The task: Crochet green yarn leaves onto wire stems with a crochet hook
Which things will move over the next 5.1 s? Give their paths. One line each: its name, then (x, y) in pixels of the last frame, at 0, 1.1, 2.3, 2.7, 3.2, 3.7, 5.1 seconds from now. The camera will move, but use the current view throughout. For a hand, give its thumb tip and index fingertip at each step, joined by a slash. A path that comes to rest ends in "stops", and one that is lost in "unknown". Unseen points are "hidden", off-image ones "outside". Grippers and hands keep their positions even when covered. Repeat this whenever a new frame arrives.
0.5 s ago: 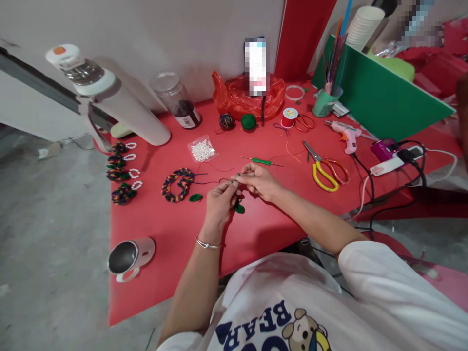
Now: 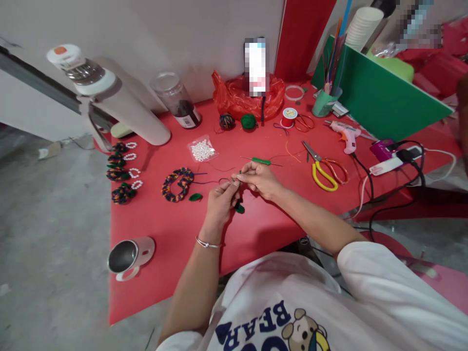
left hand: (241, 182)/(238, 193) (240, 182)/(239, 181) (247, 178)/(241, 180) (245, 178)/(246, 185) (246, 181)/(249, 187) (246, 177)/(243, 183) (235, 174)/(236, 183)

